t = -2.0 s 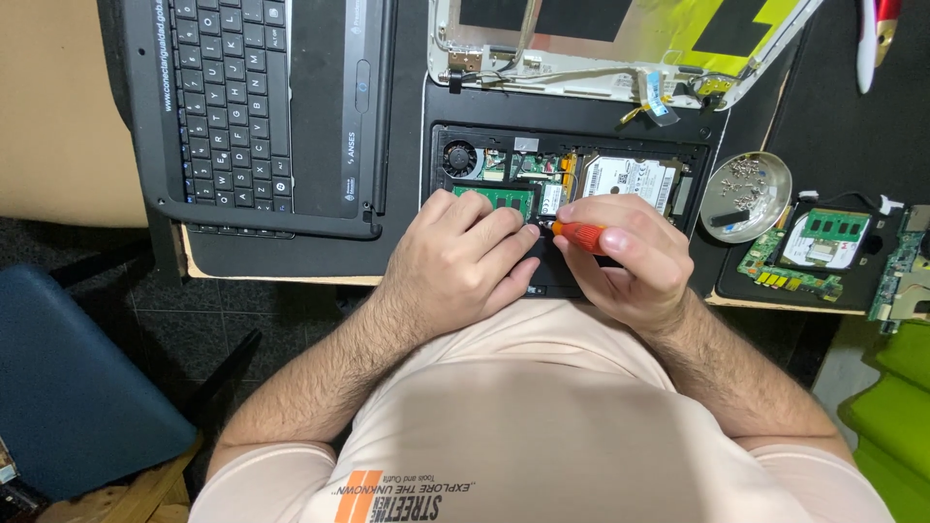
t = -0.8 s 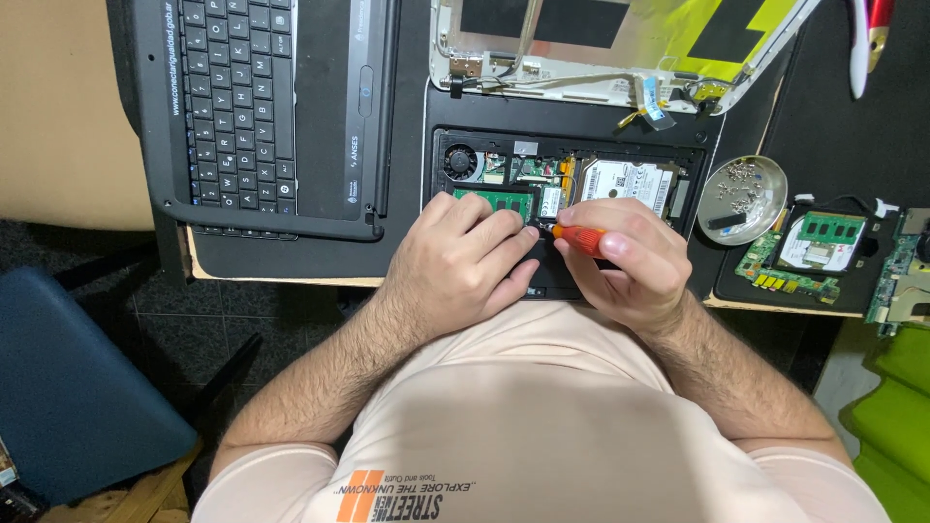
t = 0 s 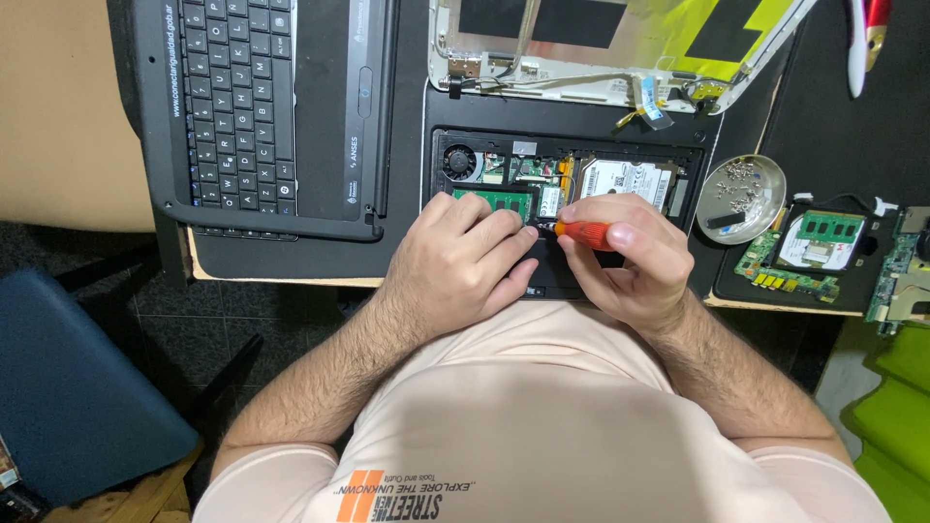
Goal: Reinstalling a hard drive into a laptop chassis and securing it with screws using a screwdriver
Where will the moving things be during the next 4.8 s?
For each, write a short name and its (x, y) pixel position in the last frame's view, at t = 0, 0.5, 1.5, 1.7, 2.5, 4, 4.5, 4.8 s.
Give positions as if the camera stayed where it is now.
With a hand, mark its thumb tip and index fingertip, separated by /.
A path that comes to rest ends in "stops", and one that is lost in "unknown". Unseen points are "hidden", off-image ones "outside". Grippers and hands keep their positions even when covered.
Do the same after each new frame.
orange-red handled screwdriver: (583, 232) (571, 233) (562, 236) (565, 233) (568, 233) (669, 226) (728, 309) (852, 255)
left hand: (536, 256)/(528, 235) (536, 256)/(529, 235) (539, 253)/(531, 238) (539, 253)/(532, 238) (539, 253)/(535, 237) (539, 255)/(534, 238) (552, 250)/(557, 231) (560, 232)/(546, 233)
right hand: (566, 231)/(608, 227) (556, 230)/(585, 235) (547, 231)/(556, 241) (540, 233)/(559, 240) (549, 234)/(574, 236) (626, 235)/(725, 197) (682, 313)/(770, 291) (807, 254)/(927, 254)

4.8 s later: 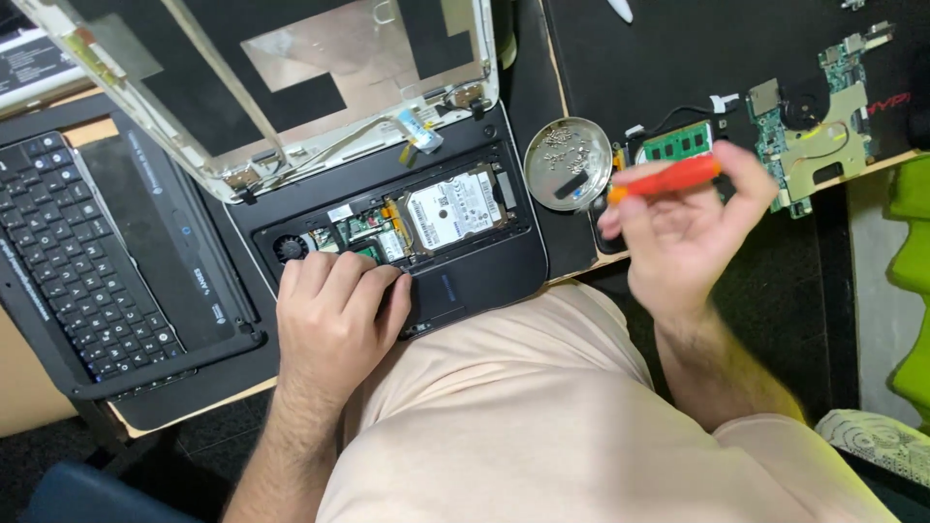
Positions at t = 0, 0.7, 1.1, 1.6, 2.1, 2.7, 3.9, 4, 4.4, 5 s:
orange-red handled screwdriver: (657, 182) (631, 131) (620, 147) (500, 218) (494, 229) (488, 249) (560, 228) (560, 228) (543, 229) (547, 232)
left hand: (404, 269)/(390, 277) (404, 270)/(387, 278) (414, 272)/(398, 279) (443, 282)/(425, 270) (435, 279)/(425, 277) (434, 279)/(427, 278) (443, 270)/(439, 262) stops
right hand: (626, 195)/(710, 156) (614, 139)/(672, 112) (605, 157)/(671, 106) (486, 238)/(539, 179) (478, 252)/(530, 195) (475, 268)/(528, 223) (534, 235)/(589, 212) (533, 235)/(588, 213) (523, 232)/(561, 217) (525, 228)/(567, 222)

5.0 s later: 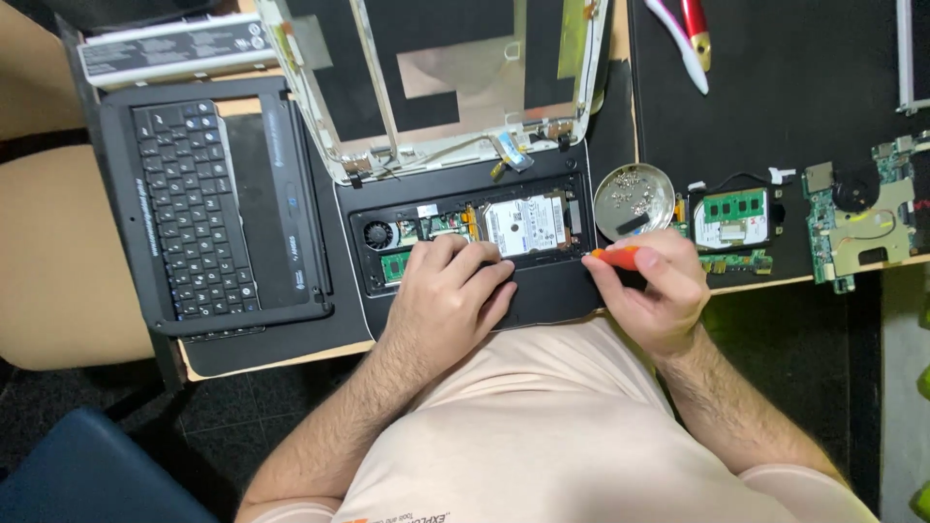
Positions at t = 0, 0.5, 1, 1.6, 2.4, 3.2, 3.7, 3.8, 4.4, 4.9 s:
right hand: (591, 252)/(637, 249) (585, 250)/(619, 243) (598, 253)/(639, 249) (587, 252)/(613, 256) (589, 248)/(621, 243) (597, 251)/(639, 252) (590, 254)/(625, 252) (594, 250)/(635, 250) (584, 248)/(630, 239) (580, 254)/(625, 249)

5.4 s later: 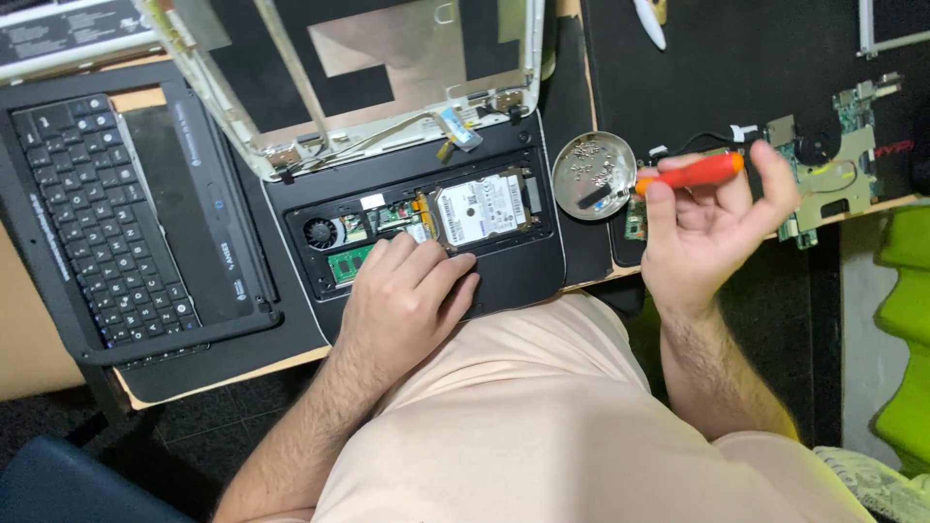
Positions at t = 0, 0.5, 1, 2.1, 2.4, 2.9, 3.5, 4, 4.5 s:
orange-red handled screwdriver: (683, 176) (670, 154) (654, 150) (529, 219) (523, 223) (517, 235) (518, 244) (517, 244) (388, 206)
left hand: (475, 270)/(466, 262) (476, 269)/(468, 260) (472, 266)/(470, 262) (460, 266)/(449, 269) (457, 266)/(448, 270) (455, 266)/(446, 272) (456, 267)/(450, 270) (455, 270)/(443, 260) (420, 258)/(378, 225)
right hand: (661, 177)/(753, 153) (645, 160)/(718, 135) (632, 154)/(702, 128) (518, 230)/(572, 190) (513, 233)/(564, 196) (503, 256)/(565, 213) (506, 262)/(567, 231) (505, 262)/(567, 230) (395, 214)/(400, 198)

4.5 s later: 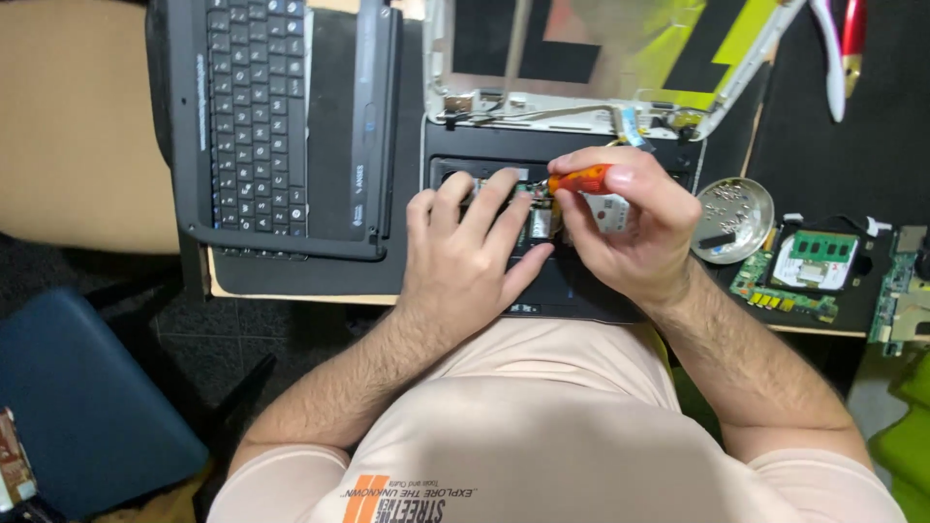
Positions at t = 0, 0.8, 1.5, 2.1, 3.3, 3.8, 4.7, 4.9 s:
orange-red handled screwdriver: (577, 180) (556, 173) (549, 176) (541, 178) (545, 183) (553, 177) (592, 248) (635, 302)
left hand: (544, 240)/(521, 196) (551, 245)/(518, 194) (547, 241)/(520, 191) (541, 240)/(524, 199) (537, 239)/(523, 199) (537, 236)/(520, 198) (483, 231)/(475, 219) (496, 226)/(491, 210)
right hand: (562, 190)/(621, 177) (547, 182)/(590, 163) (543, 184)/(565, 172) (537, 181)/(550, 170) (529, 181)/(550, 170) (542, 179)/(570, 160) (549, 254)/(617, 247) (603, 313)/(661, 296)

